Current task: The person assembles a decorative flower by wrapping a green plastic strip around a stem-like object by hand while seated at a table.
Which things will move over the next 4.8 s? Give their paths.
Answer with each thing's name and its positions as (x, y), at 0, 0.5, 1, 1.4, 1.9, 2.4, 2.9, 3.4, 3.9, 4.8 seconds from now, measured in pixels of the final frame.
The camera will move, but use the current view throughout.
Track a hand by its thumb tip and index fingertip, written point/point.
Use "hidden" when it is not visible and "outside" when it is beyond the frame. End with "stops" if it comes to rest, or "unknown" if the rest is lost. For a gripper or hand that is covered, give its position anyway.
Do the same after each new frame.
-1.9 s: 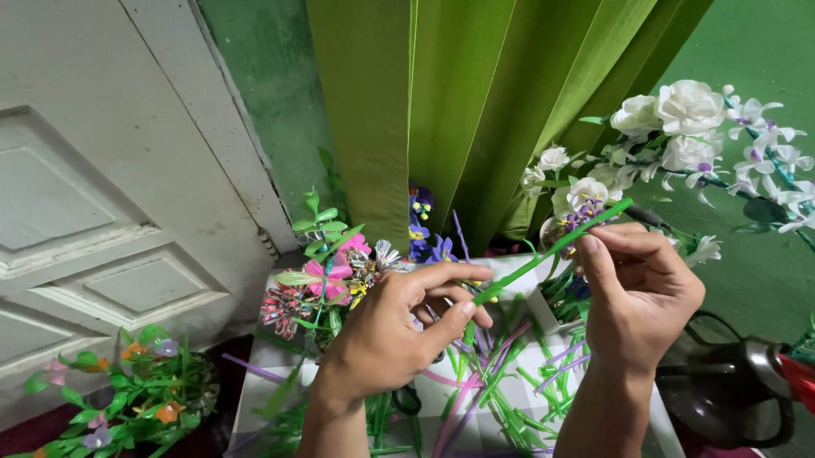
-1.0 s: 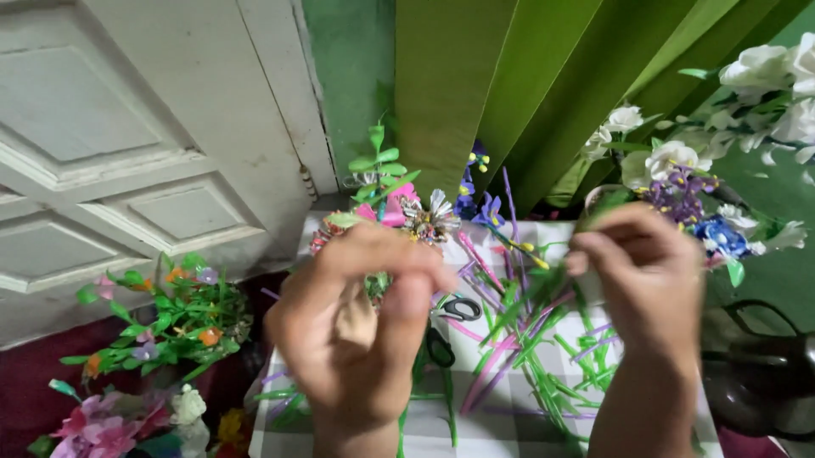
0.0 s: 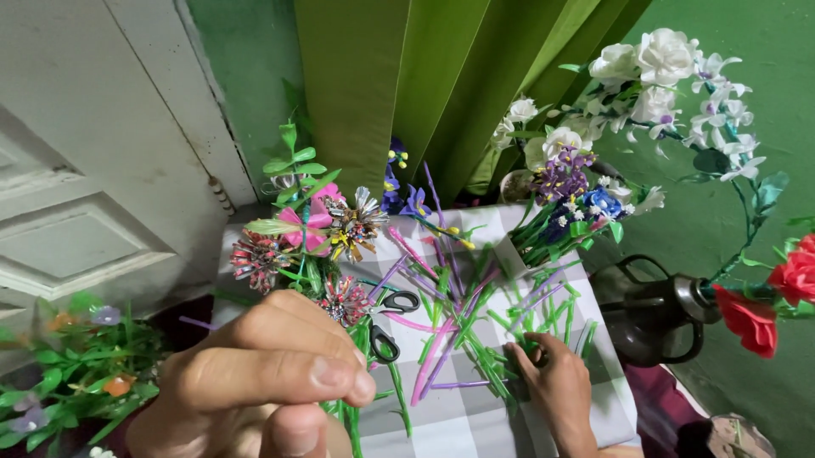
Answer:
green plastic stem with leaf strip: hidden hidden hidden hidden hidden hidden (509, 283) (496, 257) (500, 234) (470, 261)
left hand: (298, 409)/(332, 384) (365, 401)/(379, 365) (383, 398)/(399, 366) (397, 385)/(417, 365) (428, 379)/(436, 356) (423, 387)/(435, 367) (431, 371)/(449, 342) (459, 270)/(462, 258) (470, 270)/(463, 256) (482, 237)/(486, 225)
right hand: (510, 347)/(524, 343) (519, 348)/(514, 348) (526, 345)/(534, 348) (543, 353)/(547, 358) (564, 338)/(553, 331) (540, 316)/(531, 292) (526, 293)/(523, 280) (495, 272)/(502, 233) (517, 233)/(521, 211) (490, 234)/(495, 225)

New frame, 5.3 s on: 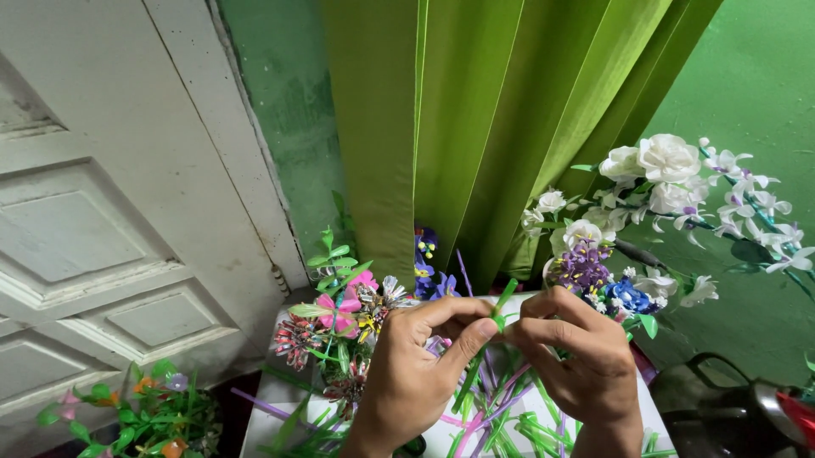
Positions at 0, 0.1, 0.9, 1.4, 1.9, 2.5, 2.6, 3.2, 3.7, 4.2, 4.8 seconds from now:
green plastic stem with leaf strip: (483, 350) (483, 351) (503, 324) (507, 326) (502, 322) (506, 321) (509, 323) (501, 312) (512, 317) (511, 319) (493, 340)
right hand: (510, 336)/(511, 334) (513, 337)/(515, 338) (532, 324)/(530, 319) (514, 331)/(519, 326) (508, 331)/(513, 323) (508, 335)/(516, 324) (521, 333)/(520, 322) (504, 329)/(506, 306) (520, 324)/(522, 318) (511, 333)/(525, 332) (510, 314)/(515, 315)

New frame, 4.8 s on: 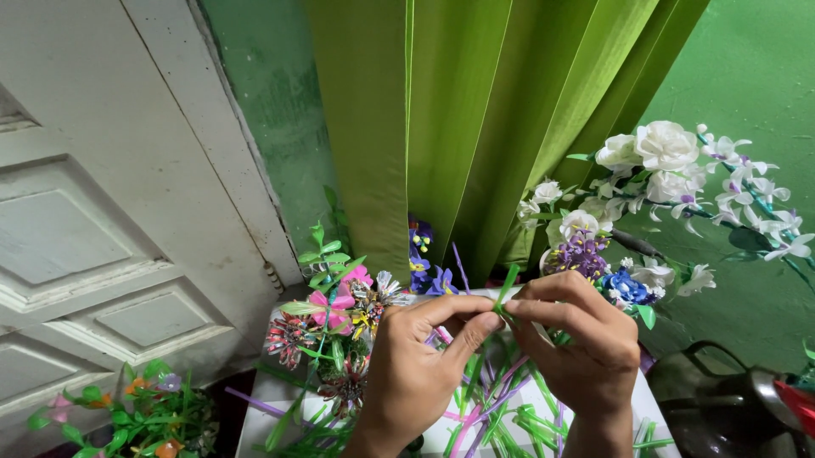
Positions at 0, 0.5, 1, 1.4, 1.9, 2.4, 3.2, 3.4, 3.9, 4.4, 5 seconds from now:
green plastic stem with leaf strip: (488, 336) (491, 341) (496, 334) (474, 325) (472, 312) (517, 283) (519, 278) (533, 284) (531, 281) (543, 289) (540, 297)
left hand: (497, 319)/(499, 307) (504, 322)/(504, 312) (506, 322)/(505, 309) (484, 305)/(477, 287) (481, 306)/(464, 270) (506, 323)/(512, 308) (500, 321)/(505, 301) (506, 323)/(510, 304) (502, 317)/(508, 305) (505, 320)/(512, 306) (510, 334)/(512, 316)
right hand: (506, 309)/(511, 310) (519, 321)/(514, 318) (517, 324)/(519, 335) (510, 316)/(521, 316) (467, 336)/(468, 313) (516, 309)/(521, 302) (509, 307)/(512, 307) (517, 315)/(522, 319) (538, 312)/(530, 296) (540, 311)/(532, 306) (514, 339)/(524, 318)

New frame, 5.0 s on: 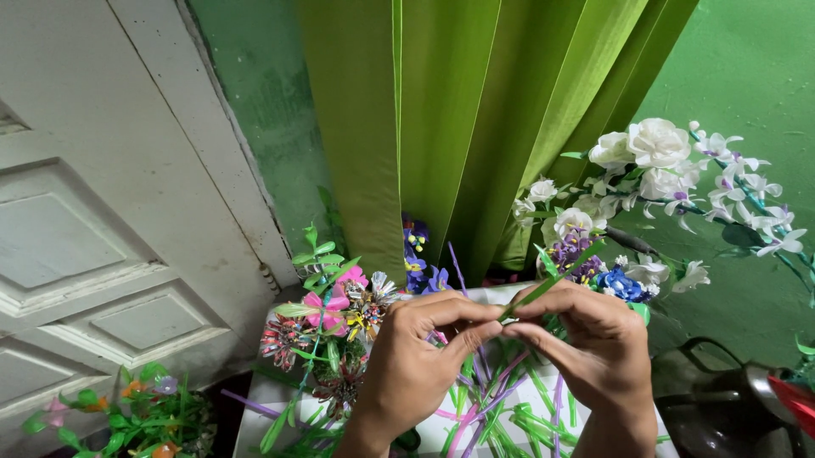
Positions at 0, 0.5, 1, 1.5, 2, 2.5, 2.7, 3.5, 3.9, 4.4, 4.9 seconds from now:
green plastic stem with leaf strip: (532, 295) (496, 285) (528, 288) (523, 287) (532, 294) (539, 287) (559, 287) (564, 282) (458, 257) (469, 261) (527, 251)
left hand: (502, 332)/(505, 314) (506, 333)/(505, 318) (503, 328)/(505, 313) (502, 329)/(503, 310) (504, 334)/(505, 315) (506, 332)/(500, 318) (513, 339)/(507, 326) (512, 332)/(505, 335) (484, 309)/(485, 308) (503, 321)/(515, 296) (508, 321)/(509, 305)
right hand: (507, 337)/(517, 316) (517, 315)/(510, 312) (522, 312)/(518, 314) (507, 332)/(513, 309) (510, 335)/(518, 317) (554, 299)/(538, 286) (543, 297)/(528, 296) (567, 285)/(543, 280) (500, 325)/(502, 312) (509, 329)/(522, 278) (528, 319)/(530, 300)

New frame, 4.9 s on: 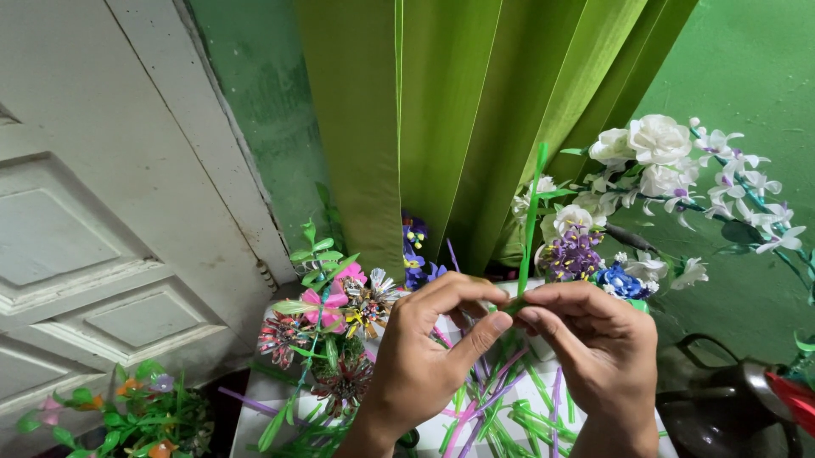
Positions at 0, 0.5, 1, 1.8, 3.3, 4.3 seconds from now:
green plastic stem with leaf strip: (527, 248) (527, 249) (567, 238) (529, 245) (608, 306) (586, 267)
left hand: (508, 318)/(509, 302) (506, 322)/(506, 311) (499, 313)/(504, 299) (511, 319)/(513, 309) (514, 324)/(518, 323) (520, 341)/(515, 344)
right hand: (528, 316)/(530, 297) (519, 307)/(522, 301) (514, 319)/(512, 305) (524, 311)/(526, 304) (538, 330)/(543, 315) (524, 334)/(536, 337)

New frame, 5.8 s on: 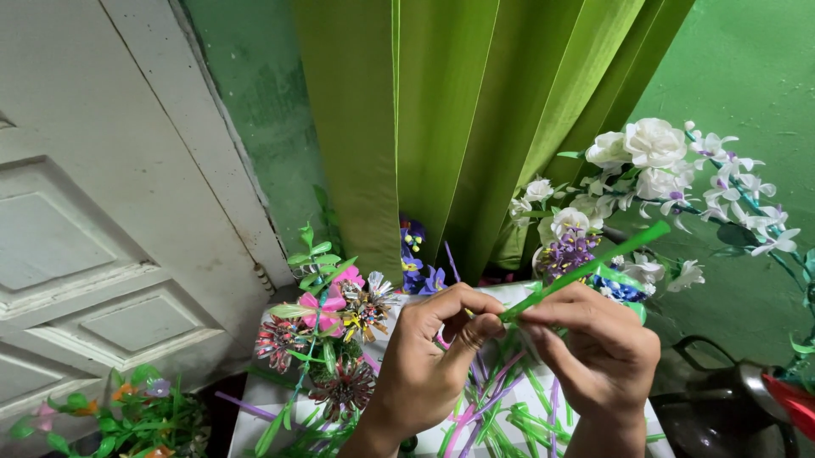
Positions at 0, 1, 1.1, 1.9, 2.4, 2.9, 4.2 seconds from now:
green plastic stem with leaf strip: (576, 275) (545, 252) (548, 256) (498, 312) (469, 314) (464, 325) outside
left hand: (501, 320)/(508, 324) (499, 312)/(499, 304) (504, 312)/(503, 304) (499, 310)/(495, 289) (458, 291)/(464, 294) (449, 303)/(460, 294) (425, 447)/(436, 439)
right hand: (527, 325)/(525, 312) (553, 295)/(538, 279) (557, 294)/(541, 279) (477, 329)/(462, 308) (512, 333)/(514, 282) (569, 390)/(562, 398) outside/(537, 453)

